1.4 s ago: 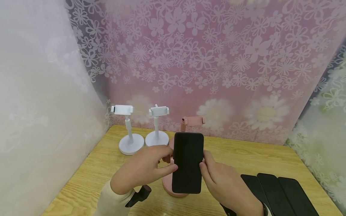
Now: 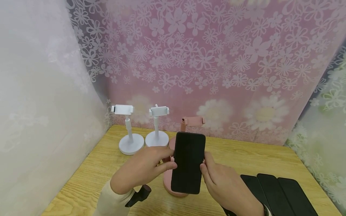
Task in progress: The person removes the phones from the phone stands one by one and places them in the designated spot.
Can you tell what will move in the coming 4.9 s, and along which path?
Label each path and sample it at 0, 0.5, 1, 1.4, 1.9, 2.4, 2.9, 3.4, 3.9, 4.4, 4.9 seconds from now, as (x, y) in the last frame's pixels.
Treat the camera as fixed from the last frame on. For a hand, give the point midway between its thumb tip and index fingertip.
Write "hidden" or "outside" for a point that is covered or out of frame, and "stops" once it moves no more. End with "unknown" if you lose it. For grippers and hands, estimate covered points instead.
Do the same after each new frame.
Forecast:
left hand: (177, 166) (178, 162) (177, 161) (176, 162) (174, 162) (178, 159) (179, 159) (178, 159) (187, 153) (189, 152) (189, 157)
right hand: (203, 160) (202, 161) (202, 161) (201, 149) (181, 134) (177, 138) stops

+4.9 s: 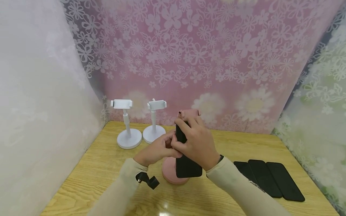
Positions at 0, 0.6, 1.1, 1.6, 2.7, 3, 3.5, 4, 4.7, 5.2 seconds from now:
black smartphone: (188, 150) (189, 151) (189, 150) (188, 152) (186, 153) (187, 153) (186, 155) (193, 164) (220, 188) (222, 188)
left hand: (188, 146) (184, 152) (184, 152) (183, 155) (187, 153) stops
right hand: (179, 129) (179, 131) (180, 131) (180, 131) (180, 131) (181, 132) (183, 134) (192, 144) (210, 168) (206, 169)

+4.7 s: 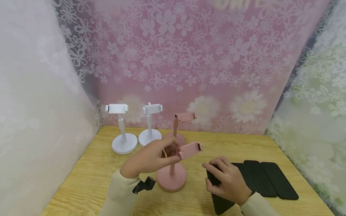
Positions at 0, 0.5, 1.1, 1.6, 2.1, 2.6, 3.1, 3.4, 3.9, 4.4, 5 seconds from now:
black smartphone: (220, 190) (221, 190) (218, 189) (218, 187) (217, 184) (223, 180) (227, 180) stops
pink phone stand: (172, 166) (173, 166) (174, 166) (173, 166) (173, 166) (174, 166) (174, 165) (175, 165) (175, 165) (174, 164) (193, 171)
right hand: (207, 170) (203, 171) (202, 172) (204, 170) (206, 178) (214, 172) (211, 166) (205, 138) (197, 143) (192, 144) (207, 137)

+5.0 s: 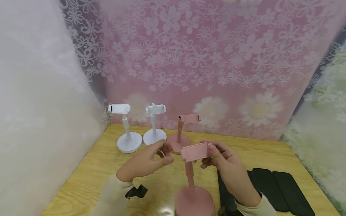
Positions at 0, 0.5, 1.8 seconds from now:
pink phone stand: (191, 179) (224, 144) (213, 134)
left hand: (178, 156) (176, 182) (175, 183)
right hand: (208, 143) (245, 111) (238, 117)

